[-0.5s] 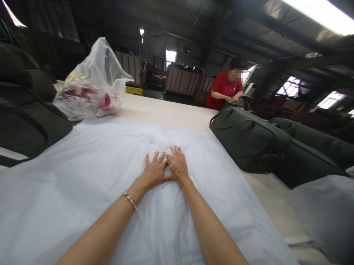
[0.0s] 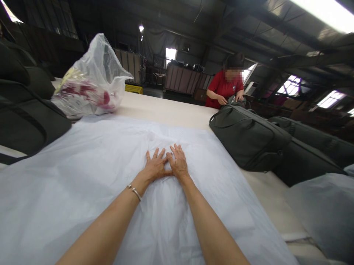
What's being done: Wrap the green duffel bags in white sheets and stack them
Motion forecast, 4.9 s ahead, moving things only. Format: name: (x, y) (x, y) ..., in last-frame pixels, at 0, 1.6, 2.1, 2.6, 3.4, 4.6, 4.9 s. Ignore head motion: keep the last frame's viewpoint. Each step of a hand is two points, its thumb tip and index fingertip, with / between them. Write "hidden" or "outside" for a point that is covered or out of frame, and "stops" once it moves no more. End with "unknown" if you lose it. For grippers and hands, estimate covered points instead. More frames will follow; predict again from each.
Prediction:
large translucent white sheet: (138, 184) (156, 192) stops
piece of clear tape: hidden outside hidden outside (173, 151) (176, 145) hidden
right hand: (168, 154)/(170, 147) outside unknown

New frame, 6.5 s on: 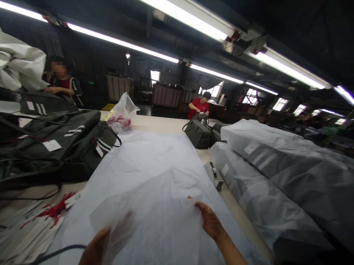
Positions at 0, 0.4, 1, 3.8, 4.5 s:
left hand: (112, 226)/(116, 231) (123, 237)/(130, 234) unknown
right hand: (199, 205)/(192, 203) (179, 239)/(174, 237) (184, 230)/(177, 218) (196, 173)/(196, 169) (200, 239)/(195, 216)

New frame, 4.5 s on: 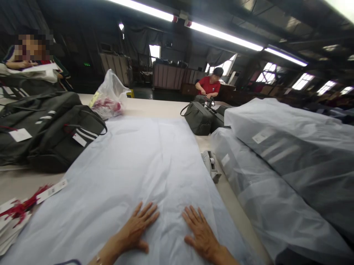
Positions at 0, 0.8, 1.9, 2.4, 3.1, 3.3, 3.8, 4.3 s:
left hand: (149, 251)/(159, 214) (149, 241)/(160, 212) (150, 244)/(160, 213) (151, 248)/(160, 213) (157, 250)/(161, 214) (156, 249)/(161, 215) (151, 245)/(160, 213) (154, 247)/(160, 222)
right hand: (185, 238)/(182, 214) (217, 168)/(217, 171) unknown

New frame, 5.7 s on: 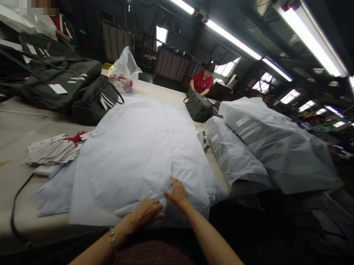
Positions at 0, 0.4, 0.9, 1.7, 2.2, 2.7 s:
left hand: (161, 214)/(160, 210) (151, 208)/(162, 186) (155, 208)/(162, 186) (152, 212)/(161, 186) (152, 210)/(163, 186) (155, 211)/(164, 186)
right hand: (167, 193)/(171, 178) (177, 178)/(177, 173) (208, 141)/(208, 143) unknown

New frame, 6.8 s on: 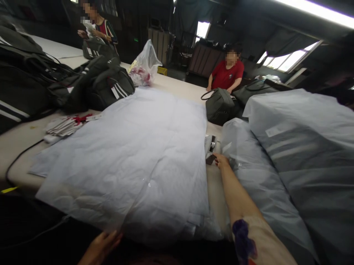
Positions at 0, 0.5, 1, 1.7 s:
large translucent white sheet: (144, 158) (152, 159) (148, 156) (133, 159)
piece of clear tape: hidden (213, 165) (190, 178) (118, 234)
left hand: (118, 230)/(119, 227) (119, 232)/(120, 228) (119, 234)/(121, 232) (113, 242)/(119, 235)

